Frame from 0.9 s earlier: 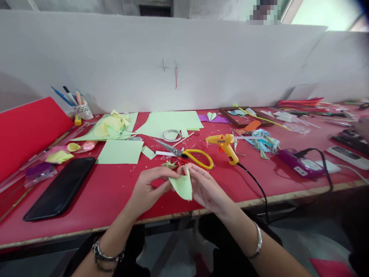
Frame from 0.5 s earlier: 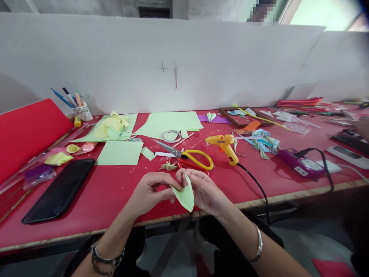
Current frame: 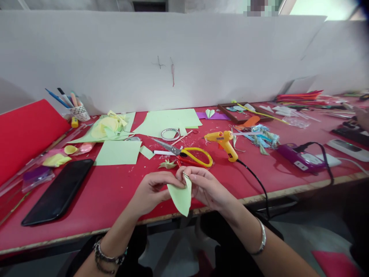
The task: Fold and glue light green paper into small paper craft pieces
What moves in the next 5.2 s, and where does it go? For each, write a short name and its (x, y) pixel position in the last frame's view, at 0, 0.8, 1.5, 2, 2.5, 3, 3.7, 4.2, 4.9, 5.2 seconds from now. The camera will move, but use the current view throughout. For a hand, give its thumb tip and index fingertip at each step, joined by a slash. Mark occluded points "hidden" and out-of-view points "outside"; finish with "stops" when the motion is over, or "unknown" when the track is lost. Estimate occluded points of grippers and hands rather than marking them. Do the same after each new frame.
light green folded paper piece: (182, 196) (181, 199) (183, 198) (184, 193) (185, 190) (184, 189) (186, 187) (183, 190) stops
left hand: (180, 189)/(185, 188) (175, 181)/(182, 183) (180, 183)/(178, 186) (181, 180)/(179, 182) (182, 178)/(180, 179) (183, 176)/(180, 178) (179, 174)/(177, 177) (174, 176)/(174, 175) (175, 177)/(176, 175) (179, 177)/(180, 174)
right hand: (188, 176)/(188, 184) (185, 180)/(186, 187) (184, 178)/(186, 185) (185, 176)/(187, 182) (184, 176)/(187, 182) (185, 176)/(187, 181) (187, 170)/(186, 175) (191, 178)/(190, 176) (186, 184)/(186, 185) (185, 181)/(186, 183)

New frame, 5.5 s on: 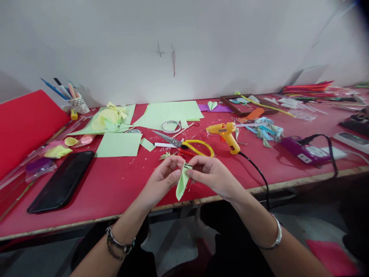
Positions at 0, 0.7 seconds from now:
left hand: (182, 170)/(184, 165) (181, 162)/(184, 190)

